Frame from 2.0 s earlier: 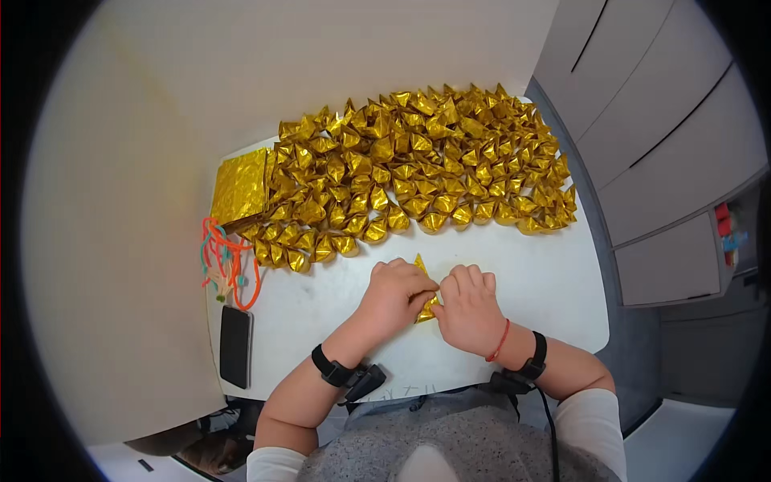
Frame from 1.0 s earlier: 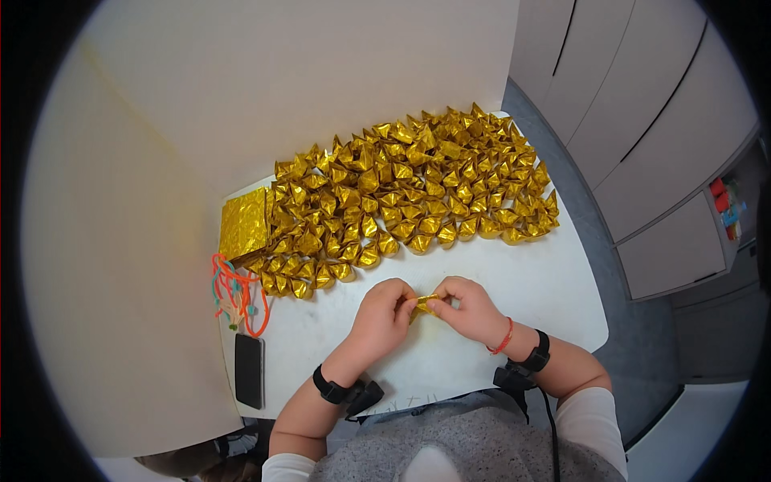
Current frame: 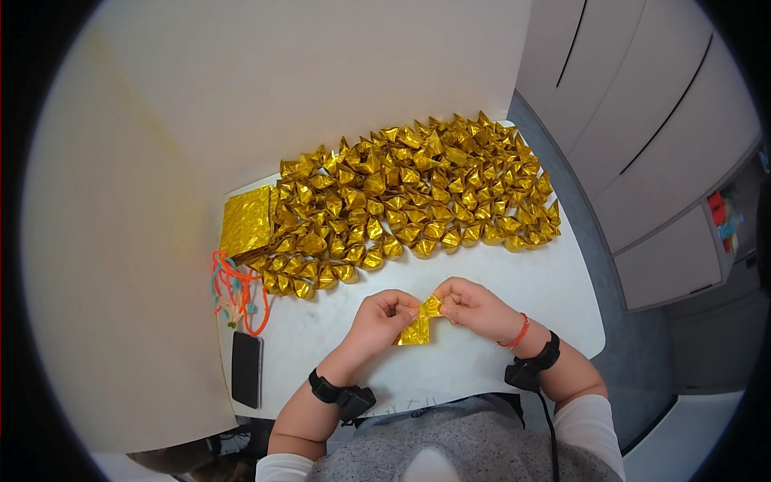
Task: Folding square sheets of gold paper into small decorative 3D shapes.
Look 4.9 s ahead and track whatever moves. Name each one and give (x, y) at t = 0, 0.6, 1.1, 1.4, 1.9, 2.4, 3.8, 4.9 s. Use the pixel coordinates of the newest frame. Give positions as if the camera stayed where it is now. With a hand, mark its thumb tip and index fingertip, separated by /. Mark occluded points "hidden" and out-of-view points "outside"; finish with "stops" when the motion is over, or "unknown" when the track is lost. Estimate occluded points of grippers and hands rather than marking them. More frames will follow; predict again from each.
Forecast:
folded gold paper ingot: (420, 324) (428, 335) (427, 336) (425, 331) (429, 340) (436, 356) (441, 303) (441, 311)
left hand: (418, 310)/(420, 308) (427, 323)/(429, 316) (428, 323)/(428, 323) (423, 317)/(418, 317) (428, 327)/(426, 317) (429, 346)/(430, 344) (424, 312)/(426, 316) (430, 321)/(428, 326)
right hand: (440, 310)/(434, 306) (438, 316)/(441, 319) (435, 317)/(441, 321) (433, 316)/(436, 317) (439, 335)/(434, 329) (440, 350)/(446, 351) (450, 301)/(446, 287) (447, 306)/(445, 300)

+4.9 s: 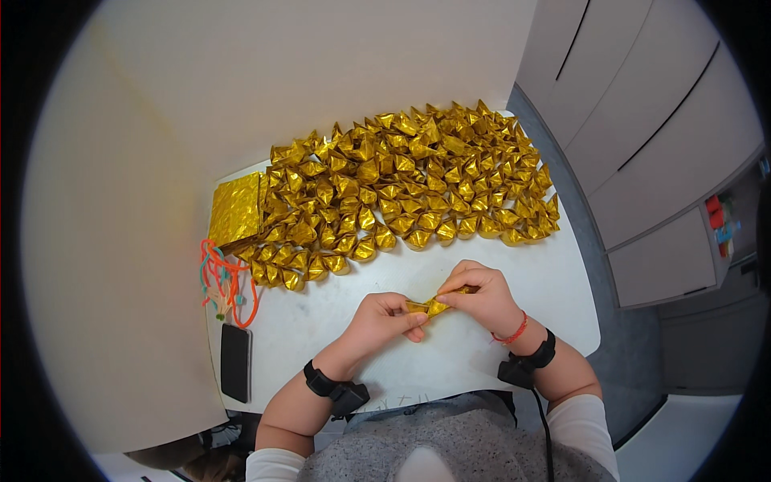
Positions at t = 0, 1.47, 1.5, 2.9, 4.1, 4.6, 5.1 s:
folded gold paper ingot: (435, 305) (435, 305) (435, 305) (433, 298) (416, 329) (414, 324) (413, 320)
left hand: (424, 316)/(421, 320) (426, 315)/(428, 316) (426, 315)/(428, 316) (419, 311)/(418, 306) (410, 336)/(417, 322) (401, 337)/(415, 316) (403, 334)/(419, 301)
right hand: (442, 300)/(440, 294) (443, 304)/(448, 297) (443, 304)/(448, 297) (433, 305)/(434, 304) (433, 335)/(430, 330) (422, 320)/(427, 316) (426, 320)/(423, 313)

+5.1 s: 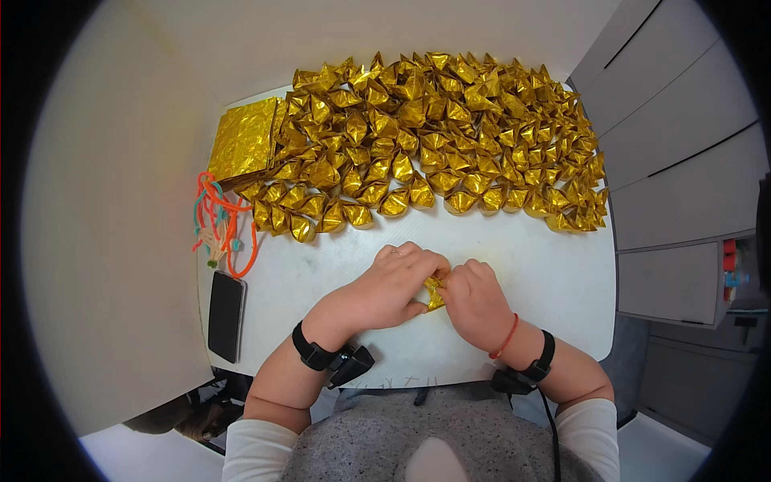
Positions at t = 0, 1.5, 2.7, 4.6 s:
folded gold paper ingot: (435, 293) (450, 277) (440, 264) (448, 279)
left hand: (420, 307)/(446, 273) (444, 261)/(423, 253) (424, 251)/(407, 248) (437, 257)/(441, 267)
right hand: (449, 294)/(448, 286) (458, 268)/(458, 279) (455, 273)/(457, 295) (468, 276)/(473, 281)

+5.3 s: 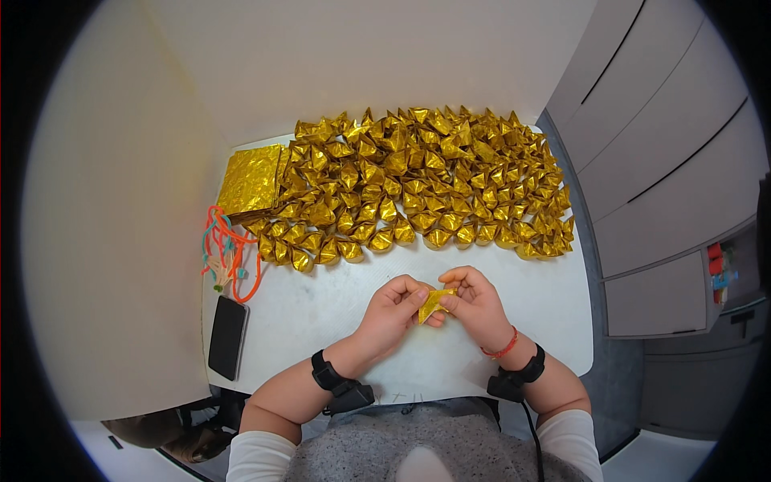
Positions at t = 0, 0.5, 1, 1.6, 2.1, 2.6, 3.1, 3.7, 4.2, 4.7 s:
folded gold paper ingot: (434, 302) (435, 294) (435, 294) (432, 305) (437, 319) (440, 311) (439, 315) (437, 300) (441, 295) (434, 294)
left hand: (424, 291)/(428, 296) (428, 295)/(429, 292) (430, 302)/(427, 300) (435, 311)/(443, 295) (431, 306)/(429, 313) (428, 299)/(429, 304) (426, 299)/(424, 294) (419, 284)/(427, 287) (419, 288)/(431, 298) (413, 283)/(429, 291)
right hand: (441, 299)/(441, 283) (444, 297)/(451, 300) (443, 295)/(446, 291) (448, 309)/(445, 302) (439, 317)/(439, 313) (454, 299)/(445, 300) (451, 304)/(439, 303) (452, 287)/(440, 289) (452, 288)/(438, 291) (449, 291)/(434, 292)

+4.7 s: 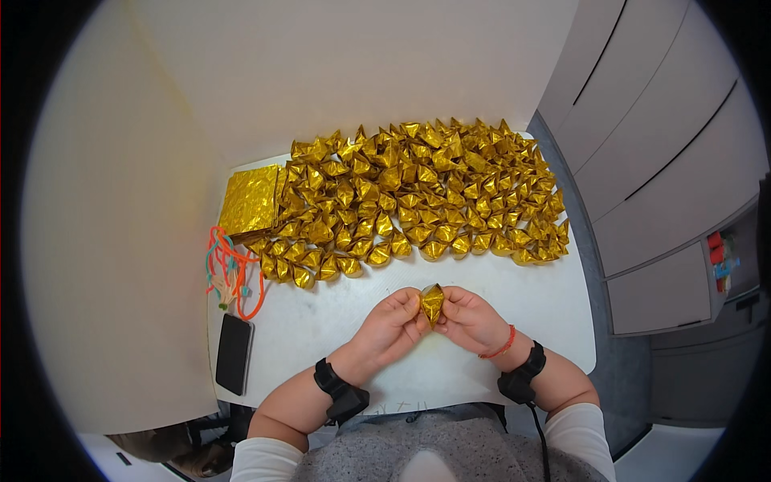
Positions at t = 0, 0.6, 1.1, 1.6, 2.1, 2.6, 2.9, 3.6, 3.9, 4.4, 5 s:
folded gold paper ingot: (431, 304) (432, 309) (433, 308) (434, 301) (419, 283) (419, 184) (404, 121) (401, 131) stops
gold paper sheet with tan back: (249, 199) (249, 199) (249, 199) (249, 199) (249, 199) (249, 199) (249, 199) (256, 189) (255, 187) (250, 191) (365, 225)
left hand: (411, 294)/(427, 302) (414, 295)/(416, 313) (413, 295)/(425, 311) (416, 291)/(422, 308) (406, 280)/(418, 288) (374, 261)/(381, 256) (322, 245)/(323, 238) (278, 203)/(258, 195) (277, 206)/(256, 197) (259, 202)/(253, 209) (312, 216)/(319, 222)
right hand: (446, 300)/(432, 302) (445, 309)/(425, 302) (445, 304)/(432, 306) (448, 298)/(436, 298) (429, 307)/(431, 293) (431, 194)/(435, 191) (413, 132)/(413, 130) (409, 146)/(412, 132) (411, 177)/(415, 162) (438, 243)/(440, 227) (448, 280)/(461, 243)

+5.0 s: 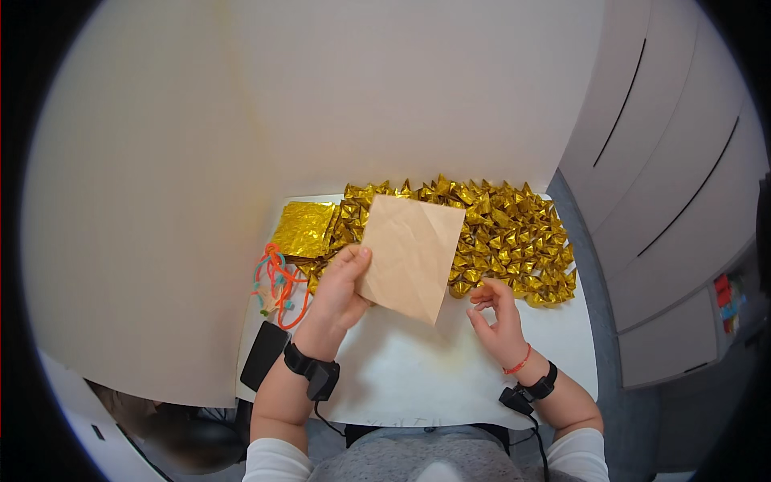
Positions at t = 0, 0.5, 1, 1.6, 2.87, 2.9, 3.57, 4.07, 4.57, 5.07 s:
gold paper sheet with tan back: (410, 257) (448, 339) (442, 332) (442, 329) (445, 339) stops
left hand: (365, 245)/(370, 251) (425, 314)/(422, 316) (422, 309)/(426, 318) (415, 329)/(418, 312) (435, 361)/(456, 351) (435, 361)/(456, 352) (435, 364)/(442, 356) stops
right hand: (470, 312)/(483, 281) (475, 341)/(472, 320) (465, 338)/(465, 333) (469, 334)/(465, 314) (472, 348)/(468, 343) (470, 349)/(468, 345) (459, 343)/(466, 329) (459, 345)/(464, 330) (458, 343)/(466, 330) (463, 343)/(476, 324)

